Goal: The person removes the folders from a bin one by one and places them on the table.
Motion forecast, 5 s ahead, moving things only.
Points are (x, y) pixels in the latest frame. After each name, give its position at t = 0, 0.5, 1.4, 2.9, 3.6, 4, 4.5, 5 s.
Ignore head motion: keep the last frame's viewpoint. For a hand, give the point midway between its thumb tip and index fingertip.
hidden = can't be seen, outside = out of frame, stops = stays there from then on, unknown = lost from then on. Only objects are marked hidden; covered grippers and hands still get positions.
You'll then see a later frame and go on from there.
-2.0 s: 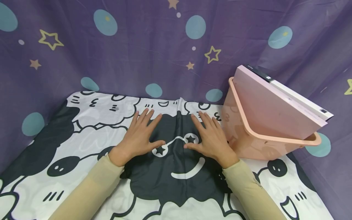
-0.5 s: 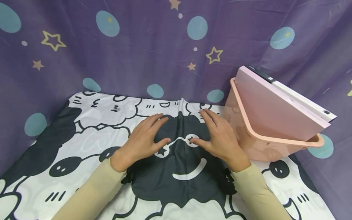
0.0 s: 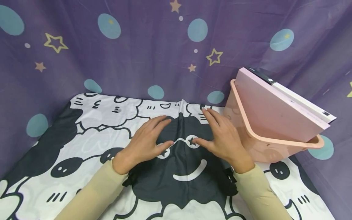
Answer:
left hand: (168, 131) (175, 131) (195, 134) (220, 136) (230, 136) (233, 137) (237, 139) (240, 139)
right hand: (193, 125) (200, 121) (217, 122) (249, 126) (278, 125) (294, 126) (312, 131) (323, 133)

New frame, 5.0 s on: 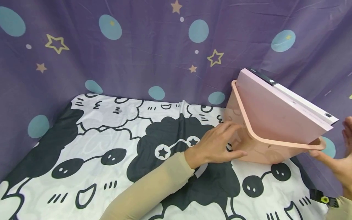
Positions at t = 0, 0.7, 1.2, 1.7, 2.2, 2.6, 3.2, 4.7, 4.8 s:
peach plastic bin: (266, 151) (266, 151) (266, 151) (266, 151) (266, 151) (266, 151) (263, 149) (257, 146) (257, 147)
pink folder: (277, 113) (277, 113) (277, 113) (277, 113) (277, 113) (277, 113) (272, 111) (264, 108) (264, 108)
left hand: (241, 140) (248, 139) (249, 134) (250, 132) (249, 129) (250, 130) (246, 129) (239, 125) (238, 125)
right hand: (325, 134) (312, 136) (307, 138) (307, 139) (307, 141) (307, 140) (302, 138) (293, 135) (292, 135)

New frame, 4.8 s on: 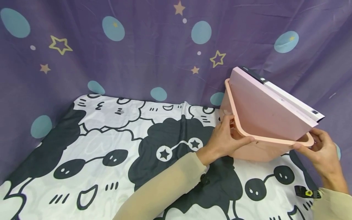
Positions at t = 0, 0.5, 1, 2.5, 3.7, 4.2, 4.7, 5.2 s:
peach plastic bin: (260, 149) (258, 149) (256, 148) (251, 147) (246, 147) (245, 146) (243, 146) (242, 146)
pink folder: (267, 111) (265, 110) (263, 110) (258, 109) (252, 109) (250, 109) (248, 108) (246, 109)
left hand: (241, 127) (238, 127) (236, 127) (229, 126) (223, 125) (221, 125) (219, 126) (218, 126)
right hand: (296, 137) (293, 137) (291, 137) (285, 136) (278, 135) (275, 135) (274, 135) (272, 135)

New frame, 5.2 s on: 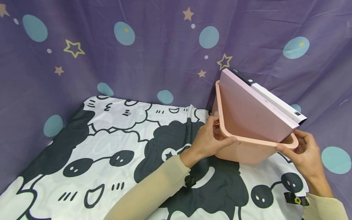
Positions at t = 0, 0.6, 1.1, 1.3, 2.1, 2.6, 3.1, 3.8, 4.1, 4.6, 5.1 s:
pink folder: (254, 112) (252, 112) (249, 112) stops
left hand: (224, 129) (223, 130) (221, 130) (220, 130) (218, 129) (215, 126) (218, 121) (226, 116) (231, 114) (242, 112) (248, 106)
right hand: (280, 140) (279, 140) (277, 139) (276, 139) (274, 138) stops

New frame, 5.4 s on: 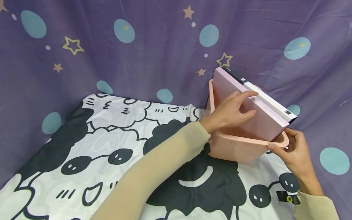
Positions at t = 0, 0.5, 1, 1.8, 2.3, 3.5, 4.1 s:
pink folder: (256, 119) (256, 119) (254, 123) (253, 124) (252, 123) (247, 122) (241, 121)
left hand: (252, 103) (253, 102) (255, 104) (258, 103) (257, 103) (250, 101) (239, 97)

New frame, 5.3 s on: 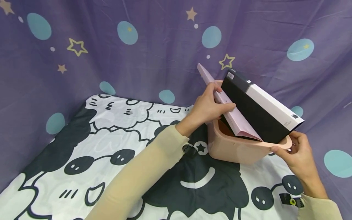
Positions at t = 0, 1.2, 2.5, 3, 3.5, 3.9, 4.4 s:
pink folder: (233, 116) (228, 111) (212, 110) (207, 111) (197, 113) (188, 116) (177, 117)
left hand: (223, 98) (211, 95) (183, 101) (174, 103) (163, 106) (152, 108) (141, 110)

